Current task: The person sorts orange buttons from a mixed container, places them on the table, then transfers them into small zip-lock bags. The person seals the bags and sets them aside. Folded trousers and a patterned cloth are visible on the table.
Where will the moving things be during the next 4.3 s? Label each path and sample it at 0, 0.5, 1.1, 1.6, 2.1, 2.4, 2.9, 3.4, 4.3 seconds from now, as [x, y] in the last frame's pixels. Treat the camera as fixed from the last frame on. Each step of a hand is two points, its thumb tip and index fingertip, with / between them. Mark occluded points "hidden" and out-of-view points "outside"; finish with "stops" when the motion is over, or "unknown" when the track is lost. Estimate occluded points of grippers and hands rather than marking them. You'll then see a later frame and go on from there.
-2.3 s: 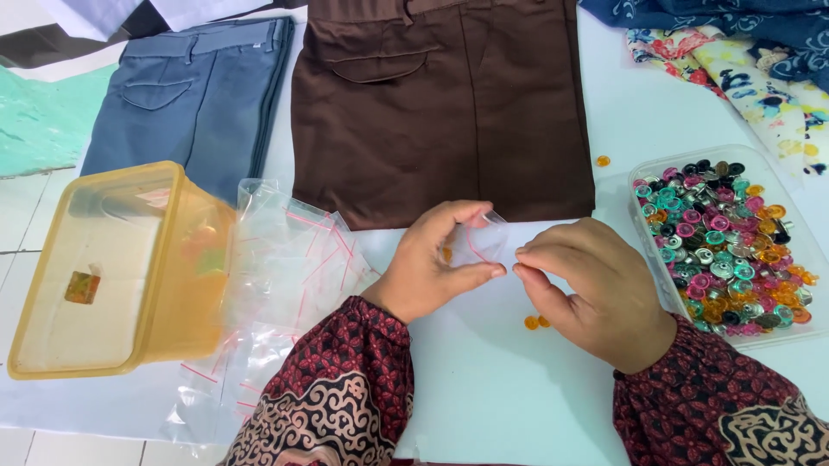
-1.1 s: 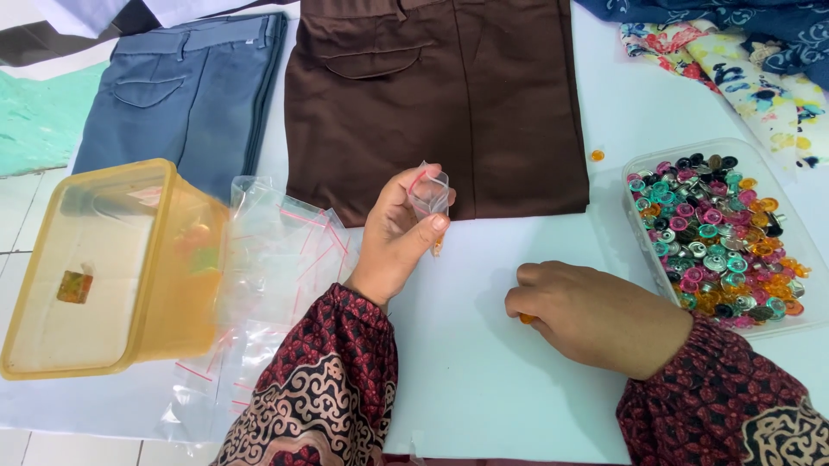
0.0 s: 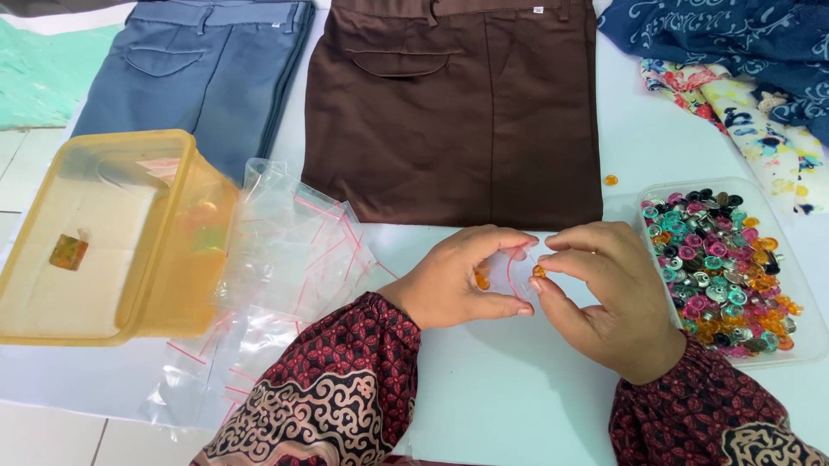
small clear zip-lock bag: [504, 272] [514, 269] [529, 271] [527, 223] [515, 235] [495, 242] [491, 234] [498, 269] [500, 279]
left hand: [526, 312]/[533, 244] [529, 299]/[535, 234] [515, 285]/[524, 279] [506, 247]/[496, 250] [504, 273]/[503, 238] [476, 246]/[469, 198] [491, 274]/[487, 274] [489, 299]/[486, 301] [478, 290]/[476, 289]
right hand: [540, 276]/[544, 265] [530, 294]/[543, 267] [563, 257]/[571, 249] [544, 249]/[540, 245] [529, 261]/[529, 237] [530, 267]/[550, 205] [516, 276]/[504, 266] [520, 296]/[512, 297] [527, 315]/[516, 294]

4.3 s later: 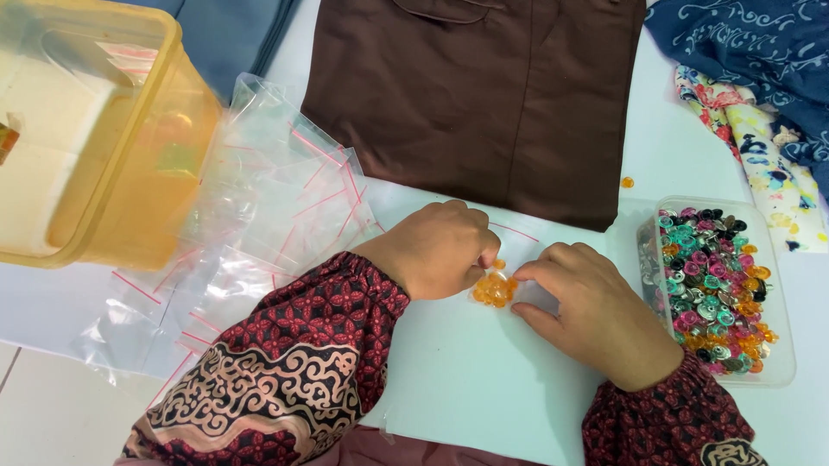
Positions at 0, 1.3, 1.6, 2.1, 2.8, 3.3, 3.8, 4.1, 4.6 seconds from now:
small clear zip-lock bag: [504, 263] [505, 266] [504, 267] [503, 268] [505, 266] [505, 268] [501, 270] [494, 289] [496, 293]
left hand: [479, 270]/[476, 269] [467, 268]/[466, 266] [468, 269]/[466, 268] [471, 271]/[472, 263] [467, 255]/[474, 253] [472, 258]/[469, 259] [490, 242]/[490, 237] [488, 251]/[485, 236] [486, 254]/[484, 249]
right hand: [524, 303]/[517, 281] [526, 282]/[517, 280] [519, 281]/[508, 279] [534, 277]/[505, 268] [537, 265]/[523, 257] [547, 266]/[518, 251] [536, 263]/[519, 251] [519, 268]/[512, 263] [519, 264]/[512, 253]

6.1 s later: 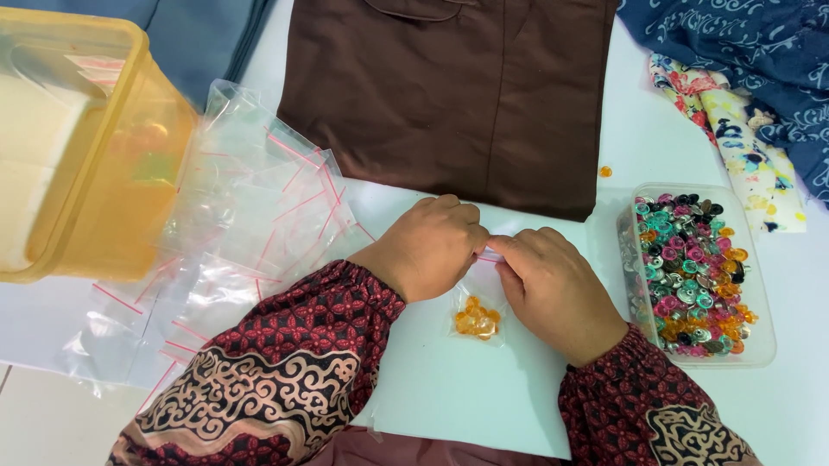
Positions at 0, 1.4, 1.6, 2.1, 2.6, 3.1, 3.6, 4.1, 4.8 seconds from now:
small clear zip-lock bag: [482, 295] [497, 250] [500, 245] [520, 240] [533, 228] [516, 214] [513, 204] [512, 213] [516, 240]
left hand: [468, 255]/[468, 254] [488, 218]/[503, 204] [503, 229]/[512, 226] [511, 219]/[516, 223] [519, 239]/[513, 242] [502, 213]/[499, 218] [502, 208]/[496, 219] [506, 218]/[482, 238] [524, 240]/[528, 227]
right hand: [505, 264]/[487, 246] [528, 238]/[528, 238] [527, 241]/[525, 239] [510, 254]/[506, 256] [525, 245]/[518, 242] [514, 255]/[552, 208] [485, 272]/[520, 250] [521, 254]/[517, 247] [514, 248]/[517, 233]

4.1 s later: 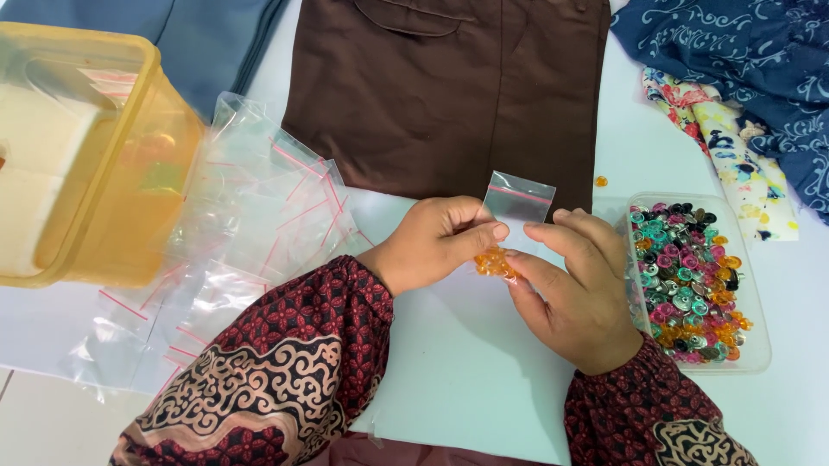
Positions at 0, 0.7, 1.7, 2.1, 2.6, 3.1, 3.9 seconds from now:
small clear zip-lock bag: [510, 225] [514, 252] [513, 258] stops
left hand: [504, 230]/[481, 250] [522, 253]/[526, 240] [518, 247]/[509, 255] [515, 256]/[513, 254] stops
right hand: [519, 265]/[515, 259] [513, 260]/[515, 245] [514, 261]/[509, 257] [516, 262]/[516, 257] [506, 268]/[503, 261] [506, 271]/[500, 265] [497, 279]/[497, 264]

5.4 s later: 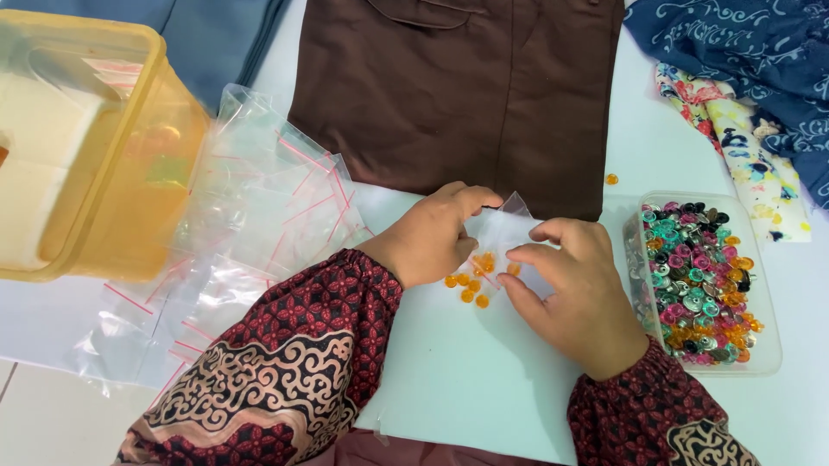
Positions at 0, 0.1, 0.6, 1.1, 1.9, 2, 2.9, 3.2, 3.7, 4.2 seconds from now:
small clear zip-lock bag: [499, 238] [495, 237] [493, 229] [506, 232] [532, 245] [531, 248] [465, 176] [469, 183] [492, 214] [507, 247]
orange button: [482, 300] [482, 300] [482, 300] [482, 300] [482, 300] [482, 300] [482, 300] [478, 307] [485, 278] [493, 247]
left hand: [469, 239]/[494, 196] [468, 243]/[491, 206] [473, 236]/[487, 211] [520, 245]/[527, 188] [541, 264]/[543, 204] [539, 271]/[548, 204] [494, 195]/[482, 148] [496, 205]/[485, 158] [509, 238]/[506, 187] [526, 278]/[532, 226]
right hand: [509, 273]/[514, 252] [503, 290]/[505, 265] [494, 278]/[503, 268] [536, 245]/[534, 252] [546, 253]/[537, 256] [546, 254]/[538, 259] [509, 279]/[492, 270] [481, 312]/[473, 307] [516, 284]/[511, 275] [551, 266]/[552, 259]

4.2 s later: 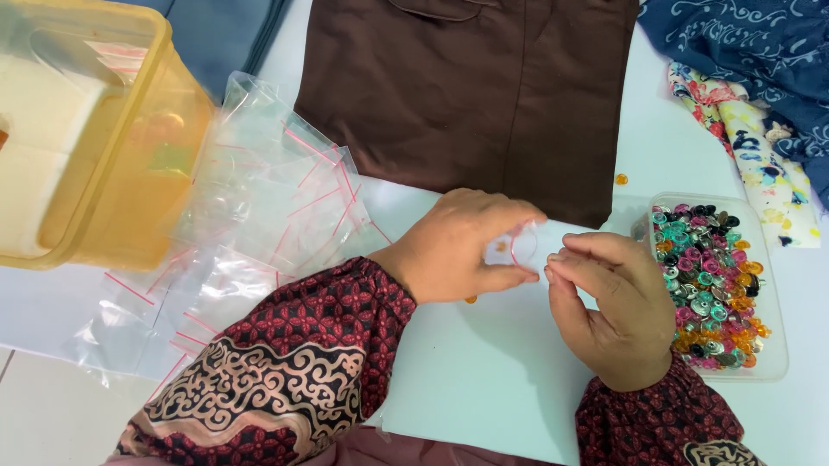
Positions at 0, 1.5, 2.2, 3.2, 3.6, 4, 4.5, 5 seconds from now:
small clear zip-lock bag: [514, 246] [505, 217] [463, 156] [503, 213] [520, 255] [517, 253] [520, 243] [523, 236]
orange button: [470, 299] [547, 260] hidden hidden hidden hidden hidden hidden
left hand: [532, 278]/[540, 225] [519, 247]/[524, 189] [497, 180]/[476, 124] [522, 247]/[522, 187] [528, 292]/[543, 237] [528, 289]/[546, 233] [532, 275]/[541, 221] [536, 263]/[542, 230]
right hand: [559, 266]/[560, 259] [555, 266]/[541, 267] [508, 275]/[501, 262] [559, 266]/[554, 267] [559, 269]/[555, 266] [549, 274]/[557, 260] [529, 268]/[534, 258] [562, 258]/[556, 252]

